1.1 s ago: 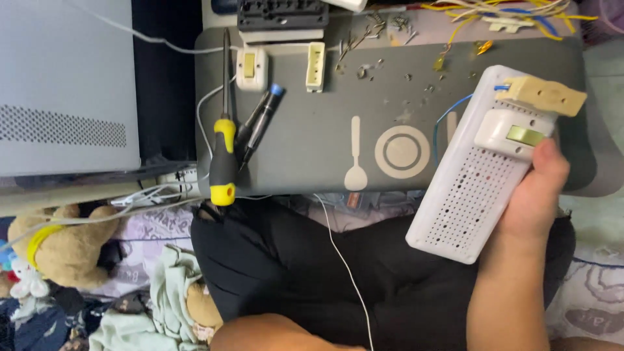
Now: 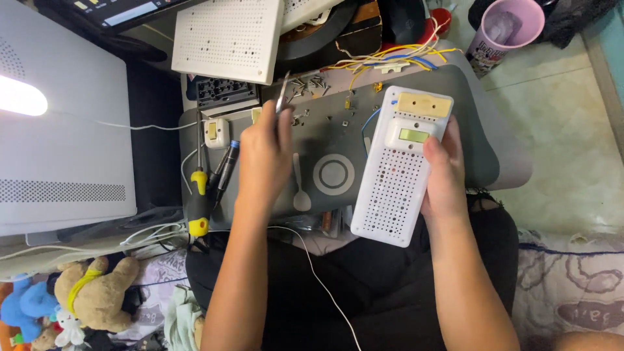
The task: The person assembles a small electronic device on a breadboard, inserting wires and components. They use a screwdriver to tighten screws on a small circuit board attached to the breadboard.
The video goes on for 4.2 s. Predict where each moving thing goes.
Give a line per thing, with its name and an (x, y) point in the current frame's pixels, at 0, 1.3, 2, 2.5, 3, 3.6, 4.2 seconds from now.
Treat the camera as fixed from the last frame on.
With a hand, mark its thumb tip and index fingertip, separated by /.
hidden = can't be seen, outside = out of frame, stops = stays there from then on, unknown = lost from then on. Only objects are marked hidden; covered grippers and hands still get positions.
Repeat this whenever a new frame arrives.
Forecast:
white perforated board with switch and socket: (402, 166) (384, 173) (383, 176) (374, 180) (354, 188) (345, 184) (340, 187)
silver precision screwdriver: (282, 98) hidden hidden (285, 166) (278, 184) (290, 178) (325, 199)
left hand: (287, 113)/(289, 114) (280, 103)/(281, 103) (286, 106)/(287, 105) (317, 162)/(312, 154) (311, 185)/(309, 188) (316, 175)/(315, 168) (329, 175)/(330, 177)
right hand: (429, 136)/(429, 106) (399, 141)/(405, 113) (396, 140)/(403, 110) (389, 144)/(394, 113) (367, 159)/(371, 129) (352, 164)/(366, 134) (346, 169)/(362, 137)

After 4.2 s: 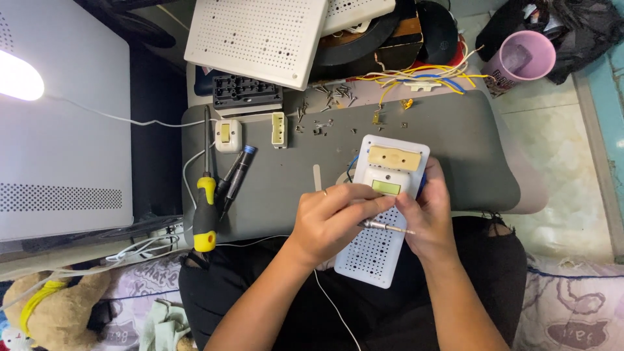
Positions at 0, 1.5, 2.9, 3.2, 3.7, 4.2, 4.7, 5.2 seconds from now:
white perforated board with switch and socket: (382, 211) (388, 207) (425, 196) (446, 196) (424, 187) (389, 190) (393, 179) (396, 174)
silver precision screwdriver: (376, 225) (364, 203) (317, 139) (280, 160) (270, 181) stops
small white switch with yellowish rocker: (228, 135) (228, 135) (228, 135) (228, 135) (220, 133) (227, 128) (317, 169) (355, 189)
left hand: (379, 198)/(382, 201) (374, 191)/(377, 191) (315, 144)/(316, 135) (284, 171)/(275, 170) (249, 146)/(228, 135) (231, 144)/(213, 127) (315, 178)/(310, 138) (379, 205)/(356, 165)
right hand: (398, 193)/(406, 158) (395, 193)/(414, 160) (471, 169)/(444, 149) (500, 161)/(455, 147) (465, 168)/(442, 144) (411, 191)/(416, 143) (416, 185)/(433, 137) (408, 185)/(430, 138)

